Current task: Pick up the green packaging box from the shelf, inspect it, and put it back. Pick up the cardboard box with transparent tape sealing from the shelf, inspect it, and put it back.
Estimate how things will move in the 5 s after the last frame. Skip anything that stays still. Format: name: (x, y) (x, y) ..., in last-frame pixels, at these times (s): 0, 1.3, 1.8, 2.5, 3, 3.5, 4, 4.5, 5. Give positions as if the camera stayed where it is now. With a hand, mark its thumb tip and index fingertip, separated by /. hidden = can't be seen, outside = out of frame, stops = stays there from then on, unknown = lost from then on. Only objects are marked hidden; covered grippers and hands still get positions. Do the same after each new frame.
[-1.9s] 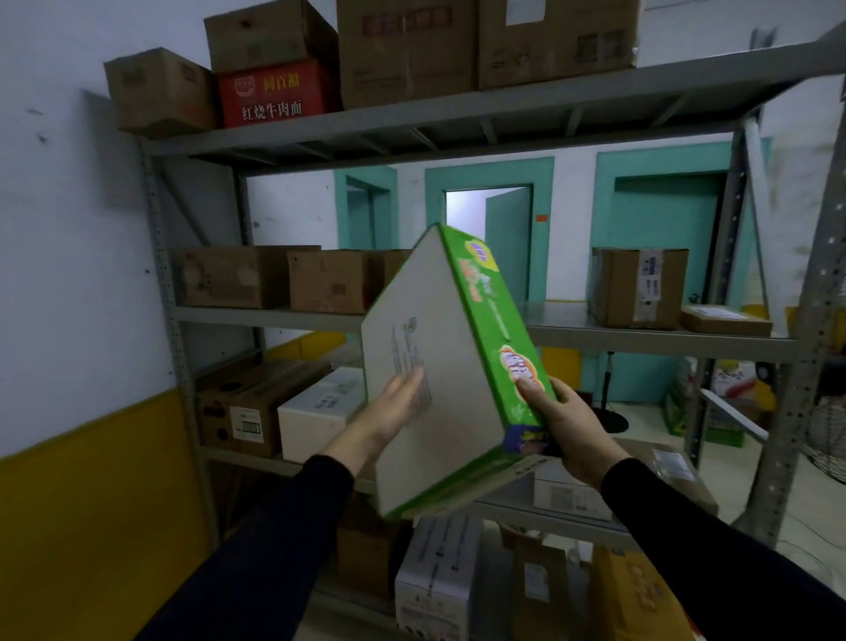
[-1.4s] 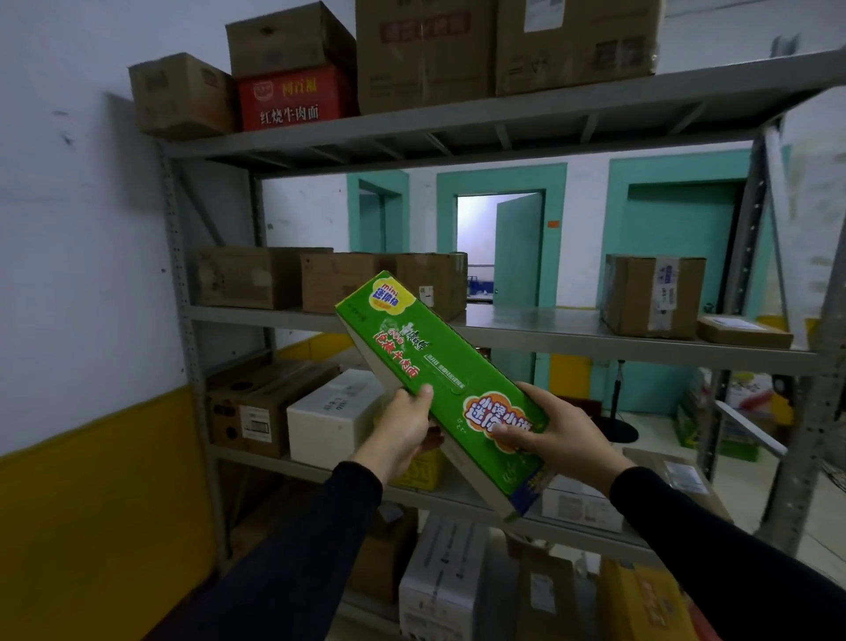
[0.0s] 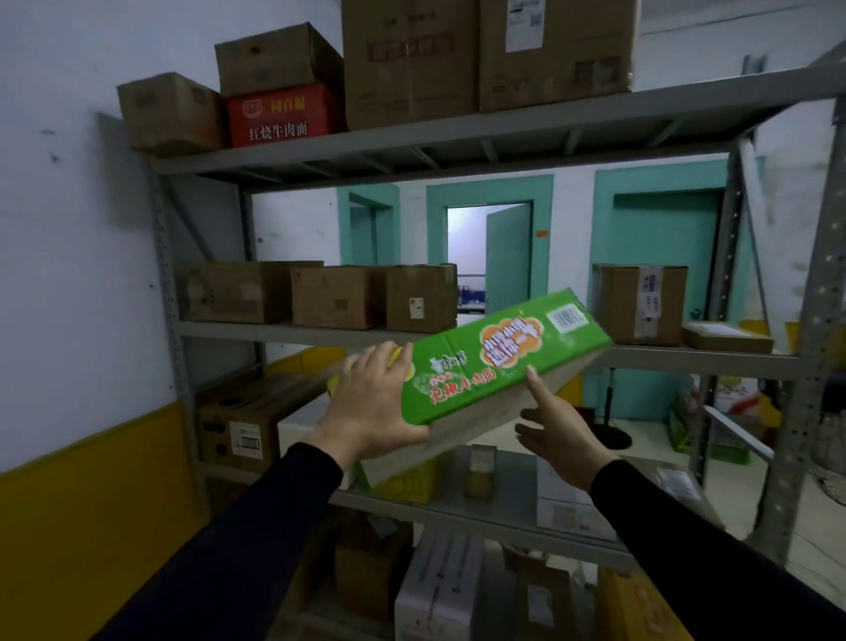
green instant noodle box: (469, 386) (502, 389) (533, 375) (529, 314) (514, 319) (516, 317) (514, 315) (513, 313) (520, 314)
left hand: (434, 422)/(408, 337) (413, 359)/(388, 375) (425, 389)/(439, 413) (451, 296)/(460, 311) (454, 292)/(466, 306) (461, 295)/(463, 307) (461, 295)/(461, 304) (458, 290)/(472, 301) (392, 269)/(396, 279)
right hand: (523, 370)/(516, 389) (589, 383)/(548, 380) (662, 359)/(608, 370) (631, 300)/(594, 307) (583, 291)/(567, 300) (573, 298)/(566, 309) (570, 297)/(568, 308) (569, 287)/(573, 291) (458, 267)/(464, 268)

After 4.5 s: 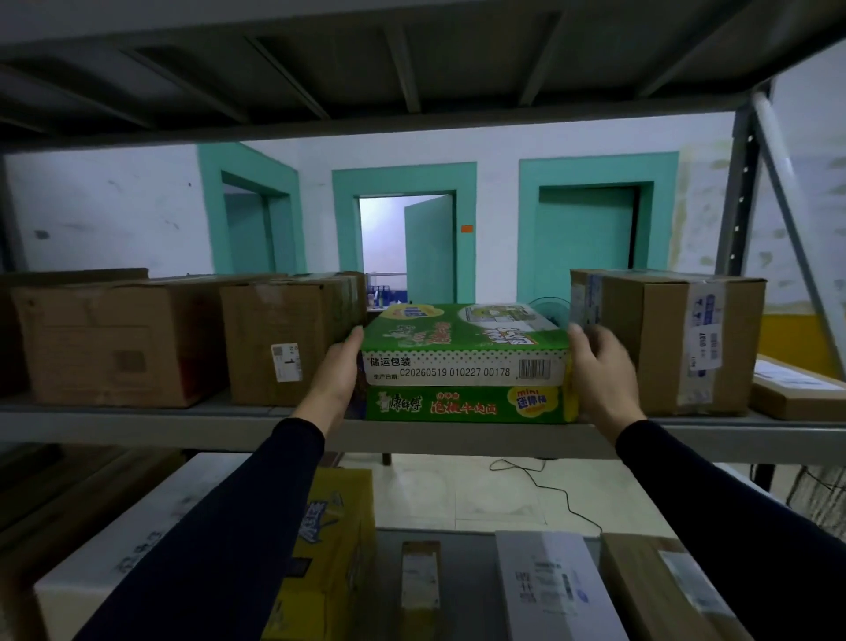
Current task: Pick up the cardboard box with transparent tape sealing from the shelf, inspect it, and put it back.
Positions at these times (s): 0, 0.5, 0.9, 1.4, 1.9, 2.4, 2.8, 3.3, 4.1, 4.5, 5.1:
brown cardboard box with clear tape: (291, 338) (291, 338) (291, 338) (276, 338) (152, 414) outside outside outside outside outside outside
left hand: (364, 329)/(391, 348) (217, 293)/(238, 311) (215, 286)/(252, 301) (220, 283)/(263, 303) (50, 308)/(99, 361) outside outside outside outside outside outside
right hand: (574, 322)/(573, 326) (358, 291)/(372, 288) (343, 268)/(354, 293) (337, 287)/(305, 301) (277, 307)/(203, 348) (183, 583)/outside outside outside outside outside outside

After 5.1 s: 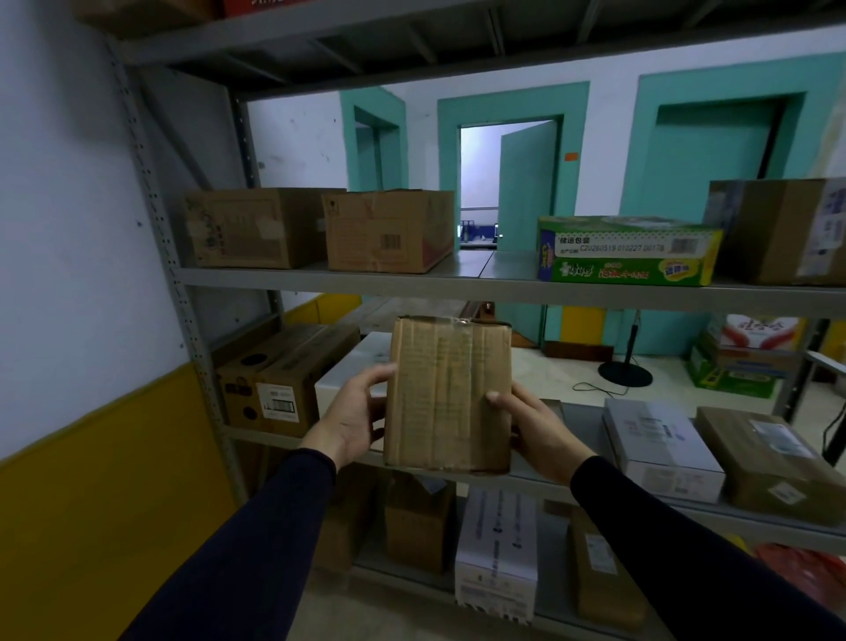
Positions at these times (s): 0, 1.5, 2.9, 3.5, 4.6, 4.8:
brown cardboard box with clear tape: (449, 394) (436, 360) (434, 347) (445, 353) (451, 335) (462, 332)
left hand: (399, 364)/(406, 372) (359, 354)/(387, 363) (385, 345)/(390, 359) (382, 354)/(390, 379) (396, 338)/(406, 347) (391, 342)/(410, 351)
right hand: (486, 395)/(483, 376) (497, 363)/(482, 384) (505, 340)/(510, 341) (508, 353)/(493, 363) (518, 324)/(510, 322) (530, 323)/(512, 349)

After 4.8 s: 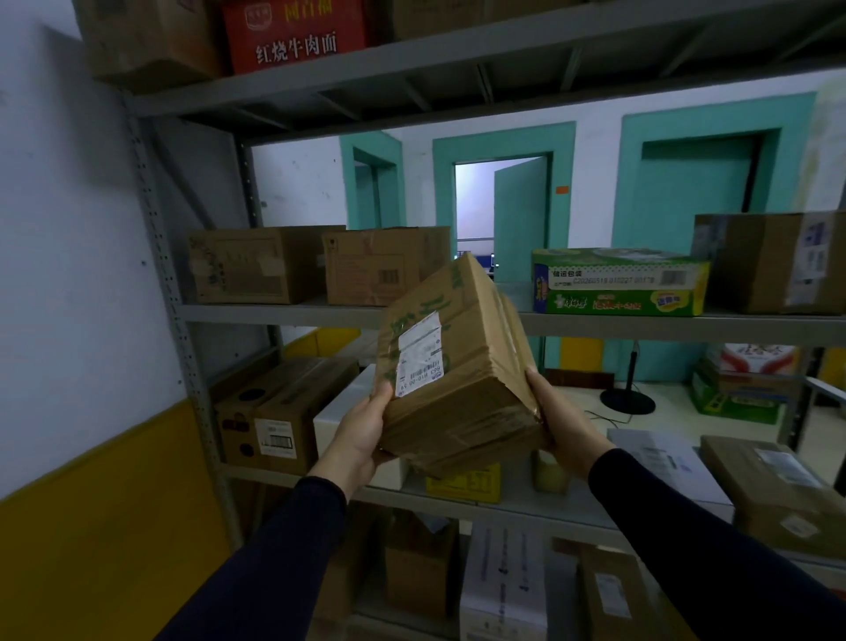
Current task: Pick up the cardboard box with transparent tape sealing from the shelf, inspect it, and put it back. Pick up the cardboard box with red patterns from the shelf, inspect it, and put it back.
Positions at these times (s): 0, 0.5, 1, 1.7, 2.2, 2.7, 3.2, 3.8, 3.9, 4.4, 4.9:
brown cardboard box with clear tape: (460, 367) (454, 382) (474, 397) (487, 401) (505, 321) (474, 265) stops
left hand: (390, 379)/(408, 387) (408, 341)/(404, 346) (414, 359)/(437, 382) (432, 353)/(453, 378) (451, 280)/(481, 292) (434, 228)/(458, 240) (437, 227)/(465, 238) (435, 230)/(457, 240) (433, 226)/(451, 238) (338, 213)/(349, 230) (317, 244)/(337, 254)
right hand: (526, 358)/(510, 382) (514, 371)/(500, 382) (520, 363)/(503, 370) (527, 375)/(516, 382) (552, 285)/(527, 292) (523, 229)/(489, 241) (514, 228)/(500, 246) (517, 212)/(516, 221) (515, 206)/(515, 210) (412, 209)/(421, 207) (430, 238)/(436, 255)

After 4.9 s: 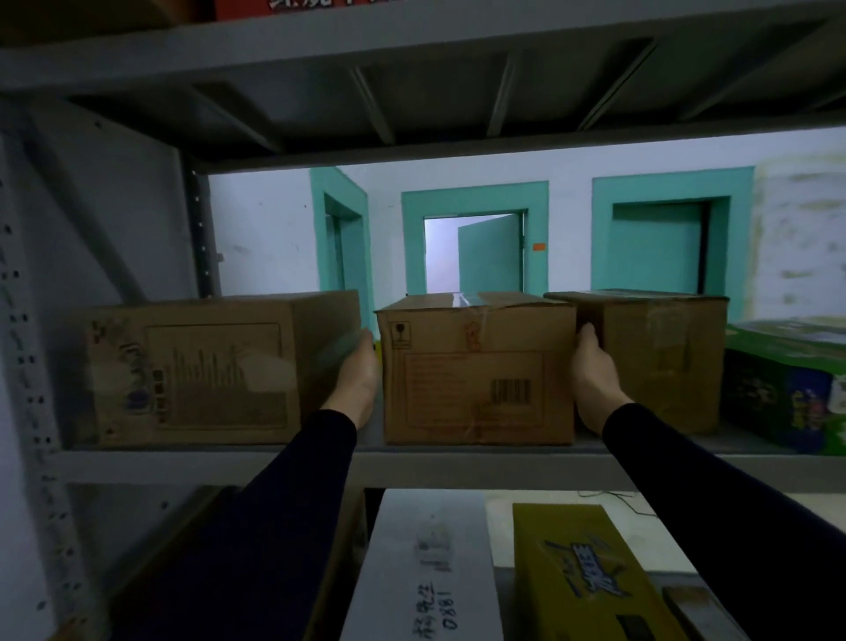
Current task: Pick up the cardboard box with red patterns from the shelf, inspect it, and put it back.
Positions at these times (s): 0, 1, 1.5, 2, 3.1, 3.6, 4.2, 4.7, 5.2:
cardboard box with red patterns: (477, 371) (512, 381) outside hidden outside outside outside hidden hidden
left hand: (364, 330)/(398, 347) (344, 307)/(405, 350) unknown
right hand: (588, 321)/(573, 345) (672, 319)/(593, 332) outside unknown

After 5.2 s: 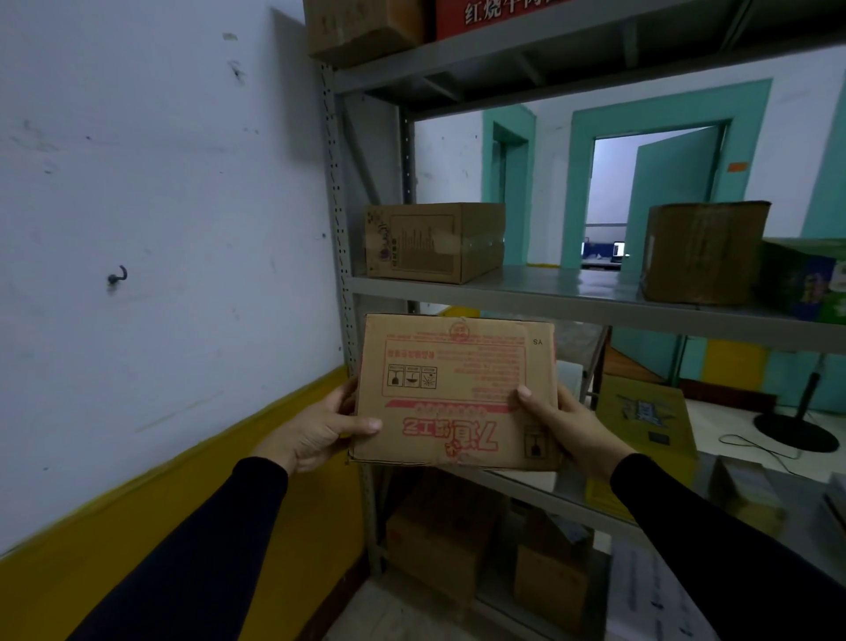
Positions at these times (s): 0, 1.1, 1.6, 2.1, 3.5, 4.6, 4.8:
cardboard box with red patterns: (456, 393) (434, 354) (432, 389) (426, 372) (420, 344) (416, 359) (438, 334)
left hand: (385, 432)/(380, 379) (372, 437)/(357, 383) (363, 385)/(361, 369) (329, 388)/(345, 382) (321, 360)/(338, 380) (367, 354)/(365, 362) (392, 361)/(380, 355)
right hand: (518, 393)/(514, 373) (494, 402)/(507, 377) (532, 368)/(522, 363) (524, 372)/(493, 400) (521, 347)/(496, 359) (485, 329)/(472, 339) (494, 326)/(479, 344)

